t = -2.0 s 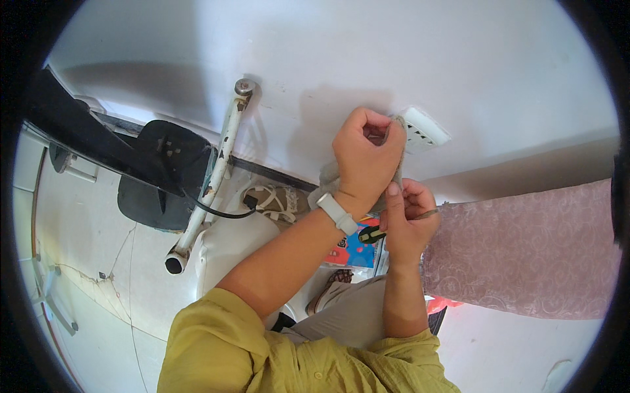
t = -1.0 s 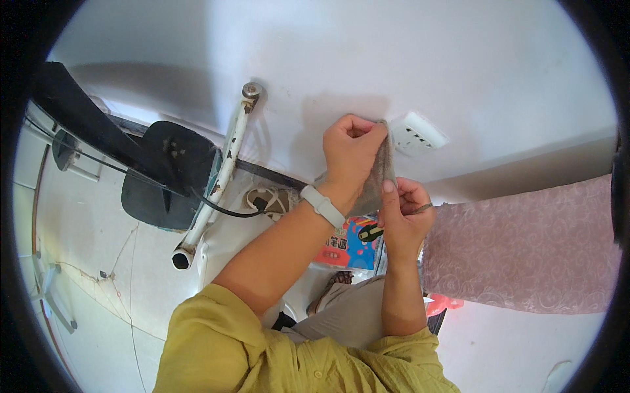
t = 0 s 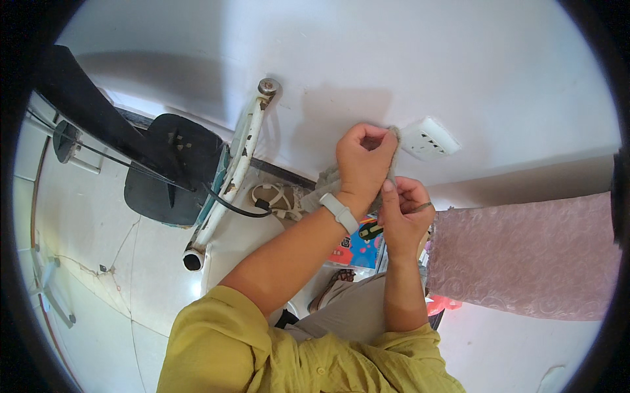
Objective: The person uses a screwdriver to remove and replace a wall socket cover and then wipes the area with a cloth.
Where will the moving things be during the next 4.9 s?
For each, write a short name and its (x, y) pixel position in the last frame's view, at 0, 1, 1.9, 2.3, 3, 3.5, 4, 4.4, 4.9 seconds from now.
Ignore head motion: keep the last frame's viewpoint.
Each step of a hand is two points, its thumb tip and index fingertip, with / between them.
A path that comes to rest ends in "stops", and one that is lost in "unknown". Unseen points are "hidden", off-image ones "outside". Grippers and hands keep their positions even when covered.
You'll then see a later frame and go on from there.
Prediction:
grey cloth: (388, 172) (388, 178) (384, 175) (410, 171) (409, 174) (399, 177) (390, 183) (390, 180) (404, 181)
green and yellow screwdriver: (381, 226) (384, 229) (383, 227) (393, 227) (396, 228) (395, 228) (389, 229) (391, 230) (397, 230)
left hand: (392, 134)/(387, 140) (389, 139)/(382, 144) (385, 143)/(376, 147) (413, 122)/(403, 128) (416, 120)/(407, 121) (412, 118)/(404, 117) (404, 123)/(396, 123) (400, 124)/(391, 127) (417, 118)/(407, 122)
right hand: (385, 183)/(389, 183) (388, 188)/(393, 188) (388, 185)/(392, 185) (404, 186)/(408, 185) (408, 186)/(411, 185) (404, 186)/(409, 185) (395, 187)/(399, 186) (398, 186)/(402, 185) (408, 187)/(413, 185)

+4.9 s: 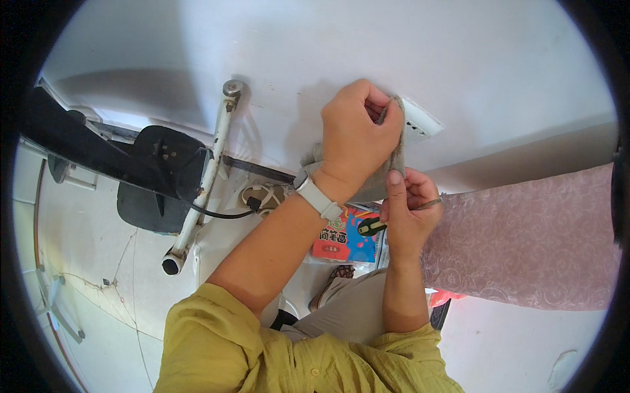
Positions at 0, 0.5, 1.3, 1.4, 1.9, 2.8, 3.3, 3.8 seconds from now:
grey cloth: (386, 169) (378, 169) (368, 176) (368, 165) (375, 158) (351, 150) (353, 148) (342, 178)
green and yellow screwdriver: (383, 222) (379, 222) (376, 223) (371, 225) (375, 218) (370, 225) (369, 218) (385, 216)
left hand: (393, 101)/(382, 105) (386, 102)/(376, 104) (369, 119)/(362, 123) (362, 129)/(355, 133) (362, 125)/(357, 126) (339, 125)/(334, 126) (339, 129)/(338, 127) (344, 144)/(352, 145)
right hand: (391, 175)/(397, 172) (386, 175)/(391, 173) (378, 177)/(384, 176) (369, 177)/(374, 175) (377, 174)/(380, 173) (361, 162)/(349, 193) (372, 154)/(357, 170) (412, 161)/(378, 171)

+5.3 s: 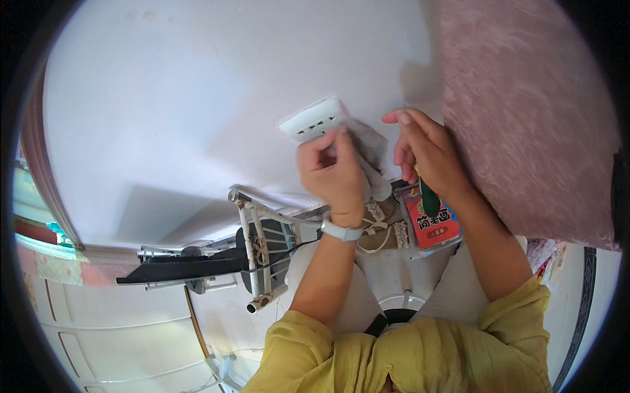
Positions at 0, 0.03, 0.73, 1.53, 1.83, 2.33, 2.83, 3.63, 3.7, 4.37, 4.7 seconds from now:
grey cloth: (364, 157) (373, 162) (371, 168) (376, 190) (383, 200) (380, 193) (379, 207) stops
green and yellow screwdriver: (424, 185) (425, 184) (396, 144) (380, 140) (380, 144) (378, 144) (380, 155) (382, 156) (381, 155) (379, 156) (384, 153)
left hand: (344, 130)/(336, 134) (351, 128)/(343, 132) (346, 139)/(339, 145) (349, 146)/(357, 136) (363, 148)/(370, 138) (361, 146)/(371, 137) (360, 156)/(370, 146) (364, 151)/(376, 141) (363, 152)/(374, 142) (362, 154)/(373, 145) (368, 152)/(377, 143)
right hand: (404, 116)/(387, 125) (404, 116)/(387, 126) (379, 139)/(375, 137) (362, 126)/(355, 113) (366, 129)/(356, 115) (368, 129)/(357, 111) (364, 141)/(357, 125) (370, 139)/(361, 123) (370, 138)/(360, 123) (369, 141)/(359, 126) (371, 135)/(363, 121)

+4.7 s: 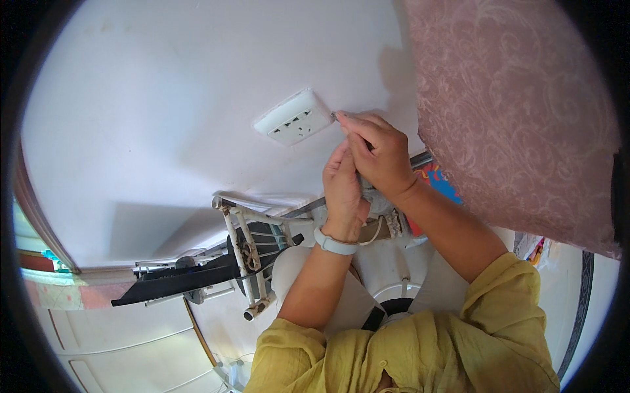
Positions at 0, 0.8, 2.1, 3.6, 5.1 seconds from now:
grey cloth: (372, 200) (365, 201) (370, 202) (330, 128) (334, 134)
green and yellow screwdriver: (368, 144) (358, 142) (366, 143) (338, 190) (350, 194)
left hand: (351, 144)/(360, 134) (343, 144)/(351, 131) (346, 146)/(354, 134) (322, 155)/(314, 136) (330, 155)/(330, 147)
right hand: (352, 127)/(343, 113) (345, 126)/(331, 110) (347, 128)/(339, 113) (323, 106)/(331, 101) (333, 125)/(340, 119)

